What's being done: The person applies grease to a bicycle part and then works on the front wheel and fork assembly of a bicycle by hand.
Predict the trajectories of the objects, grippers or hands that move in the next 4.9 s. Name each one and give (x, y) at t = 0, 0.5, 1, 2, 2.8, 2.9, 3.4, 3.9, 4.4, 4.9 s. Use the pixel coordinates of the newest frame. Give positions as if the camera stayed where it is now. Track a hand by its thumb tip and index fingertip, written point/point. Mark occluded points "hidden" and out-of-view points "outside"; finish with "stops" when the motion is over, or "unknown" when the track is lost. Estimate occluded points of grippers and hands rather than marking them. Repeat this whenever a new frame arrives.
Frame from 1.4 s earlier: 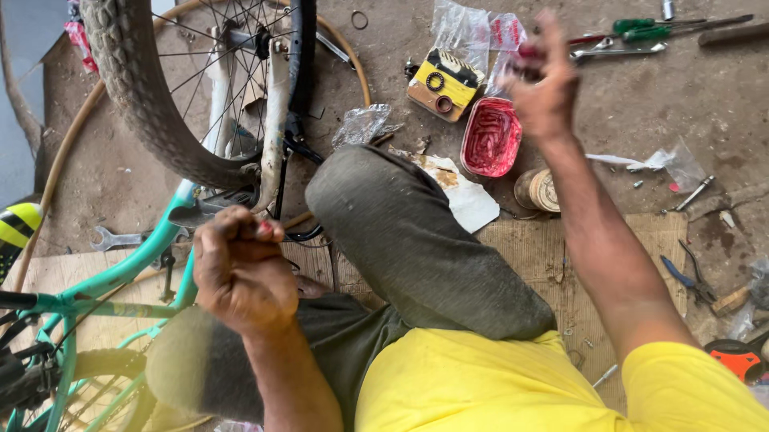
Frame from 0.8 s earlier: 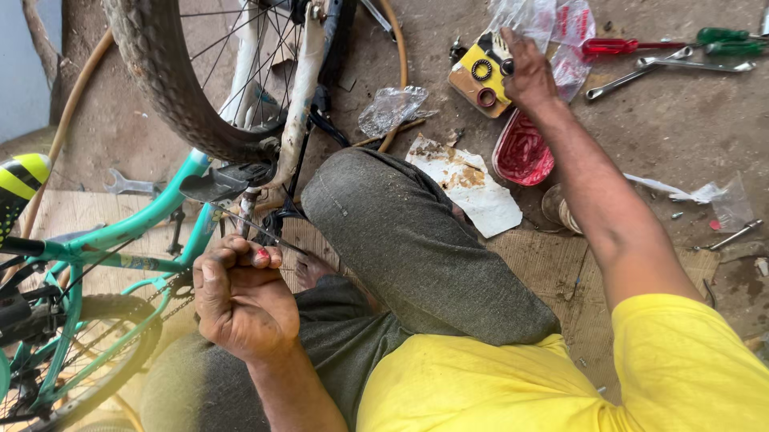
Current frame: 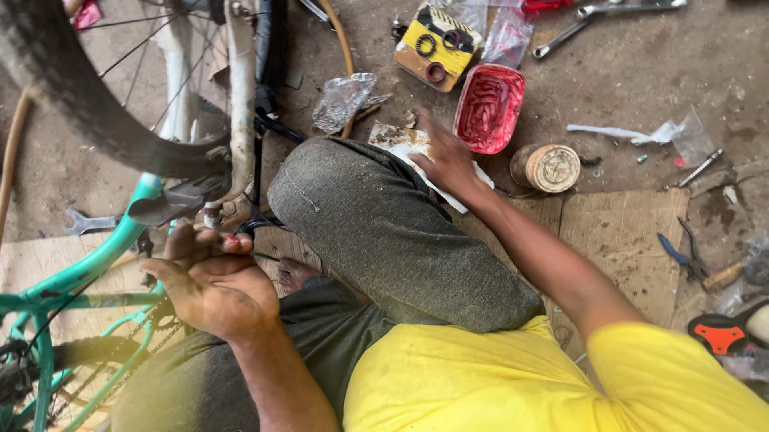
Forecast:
small tan jar with round lid: (547, 168) (547, 168) (547, 168) (547, 168) (627, 64) (648, 38) (361, 231) (392, 228) (394, 213) (389, 172)
crumpled clear plastic wrapper: (344, 102) (338, 91) (475, 21) (421, 78) (397, 235) (395, 247) (388, 294) stops
left hand: (141, 273)/(186, 230) (156, 303)/(166, 267) (484, 9)/(488, 14) outside/(376, 1) (432, 175)/(406, 142) (415, 166)/(384, 129) (327, 229)/(350, 211) (358, 198)/(398, 191) (371, 180)/(388, 175) (379, 196)/(357, 166)
right hand: (408, 156)/(424, 107) (352, 87)/(358, 85) (466, 82)/(472, 31) (474, 149)/(483, 127) (534, 195)/(564, 134) (521, 206)/(549, 135) (355, 237)/(350, 174) (400, 256)/(378, 215) (400, 239)/(368, 208) (386, 164)/(383, 128)

